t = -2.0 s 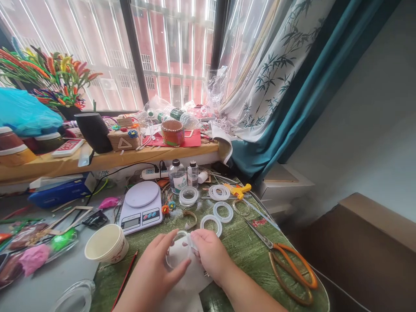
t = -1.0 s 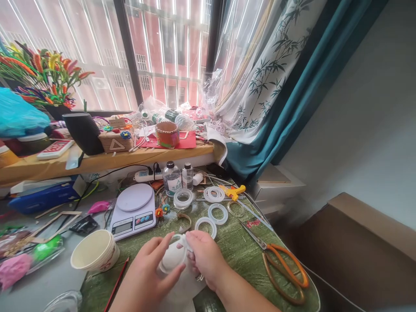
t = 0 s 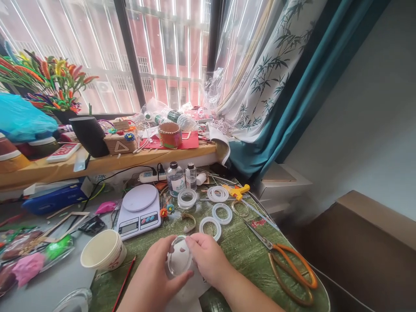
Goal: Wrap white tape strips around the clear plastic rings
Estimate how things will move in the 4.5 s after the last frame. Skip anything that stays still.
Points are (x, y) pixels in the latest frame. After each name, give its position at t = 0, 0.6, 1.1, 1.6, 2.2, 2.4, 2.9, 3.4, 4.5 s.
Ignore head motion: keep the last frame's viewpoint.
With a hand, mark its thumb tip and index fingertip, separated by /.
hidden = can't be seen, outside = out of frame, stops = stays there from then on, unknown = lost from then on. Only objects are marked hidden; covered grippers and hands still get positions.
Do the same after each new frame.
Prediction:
clear plastic ring: (179, 256) (178, 253) (182, 258) (182, 258) (178, 257) (175, 257) (180, 257) (159, 244) (174, 262)
white tape strip: (187, 243) (189, 244) (193, 246) (191, 245) (190, 249) (188, 250) (192, 246) (205, 235) (189, 246)
left hand: (185, 270)/(179, 239) (183, 269)/(181, 237) (187, 275)/(185, 241) (188, 268)/(182, 241) (186, 267)/(183, 237) (186, 263)/(183, 240) (188, 265)/(185, 239) (150, 231)/(171, 226) (171, 250)/(177, 245)
right hand: (185, 234)/(182, 252) (186, 235)/(185, 248) (189, 233)/(188, 252) (189, 232)/(184, 250) (187, 234)/(183, 254) (187, 235)/(183, 254) (188, 232)/(184, 252) (202, 218)/(198, 224) (181, 250)/(192, 262)

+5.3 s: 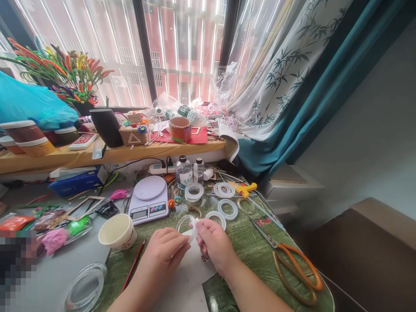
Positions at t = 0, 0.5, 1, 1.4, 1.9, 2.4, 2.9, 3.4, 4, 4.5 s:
clear plastic ring: (186, 231) (182, 239) (185, 243) (165, 234) (162, 240) (162, 240) (163, 236) (176, 253) (175, 238) (186, 239)
white tape strip: (194, 231) (196, 231) (192, 235) (210, 217) (197, 210) (191, 215) (183, 221) (179, 248) (182, 231) (193, 231)
left hand: (188, 244)/(193, 244) (185, 250)/(189, 222) (189, 257)/(192, 225) (159, 218)/(173, 217) (160, 219)/(168, 227) (158, 223)/(169, 221) (156, 220)/(175, 219) (184, 258)/(186, 230) (185, 245)/(185, 220) (188, 245)/(191, 221)
right hand: (197, 222)/(196, 236) (187, 236)/(191, 243) (186, 246)/(186, 252) (209, 213)/(207, 211) (208, 214)/(203, 210) (198, 228)/(190, 229) (183, 224)/(182, 232) (175, 247)/(181, 252) (182, 237)/(184, 240) (190, 222)/(188, 234)

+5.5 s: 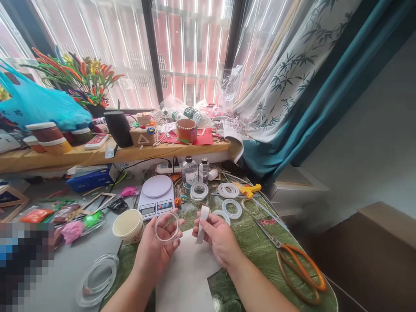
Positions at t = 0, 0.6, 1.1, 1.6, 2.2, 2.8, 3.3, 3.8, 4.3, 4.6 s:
clear plastic ring: (167, 227) (177, 239) (184, 241) (179, 228) (189, 235) (189, 239) (191, 235) (187, 234) (192, 238) (192, 245)
white tape strip: (203, 222) (192, 235) (203, 221) (189, 236) (195, 228) (194, 231) (196, 230) (192, 228) (196, 228) (195, 232)
left hand: (162, 215)/(176, 211) (182, 231)/(189, 228) (190, 234)/(194, 233) (181, 230)/(184, 214) (193, 244)/(193, 219) (191, 247)/(195, 220) (194, 239)/(194, 215) (195, 237)/(192, 217) (193, 247)/(195, 217) (189, 260)/(197, 227)
right hand: (200, 220)/(197, 216) (190, 232)/(192, 240) (212, 213)/(212, 213) (191, 233)/(188, 242) (198, 224)/(196, 233) (195, 230)/(193, 238) (197, 224)/(198, 236) (195, 225)/(194, 238) (197, 223)/(195, 235) (197, 225)/(198, 237)

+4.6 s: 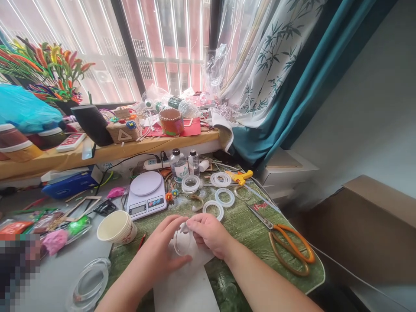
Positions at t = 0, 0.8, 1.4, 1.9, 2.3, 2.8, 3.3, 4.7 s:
clear plastic ring: (185, 240) (182, 233) (180, 233) (181, 233) (178, 230) (181, 230) (181, 237) (173, 233)
left hand: (183, 254)/(188, 221) (187, 238)/(182, 216) (185, 241)/(184, 215) (186, 235)/(183, 212) (185, 232)/(184, 212) (187, 236)/(183, 213) (186, 250)/(186, 217) (181, 238)/(179, 211)

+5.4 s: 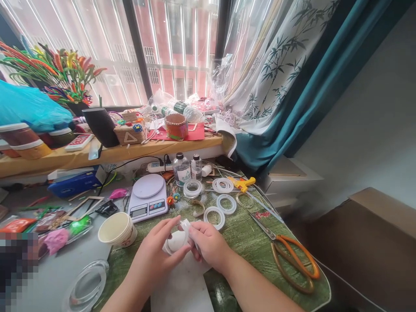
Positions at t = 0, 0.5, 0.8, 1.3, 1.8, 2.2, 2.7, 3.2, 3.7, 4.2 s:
clear plastic ring: (176, 238) (181, 237) (180, 238) (162, 236) (180, 242) (182, 240) (179, 235) stops
left hand: (184, 244)/(182, 218) (185, 245)/(186, 219) (185, 242)/(182, 217) (154, 220)/(171, 218) (185, 246)/(186, 221) (183, 250)/(187, 221) (186, 241)/(185, 217) (186, 250)/(189, 218) (187, 243)/(184, 216) (186, 247)/(185, 218)
right hand: (187, 225)/(187, 242) (191, 220)/(184, 233) (188, 224)/(183, 238) (190, 223)/(187, 232) (186, 230)/(185, 243) (189, 224)/(184, 235) (186, 229)/(183, 242) (186, 231)/(179, 240) (189, 224)/(186, 240) (185, 230)/(181, 240)

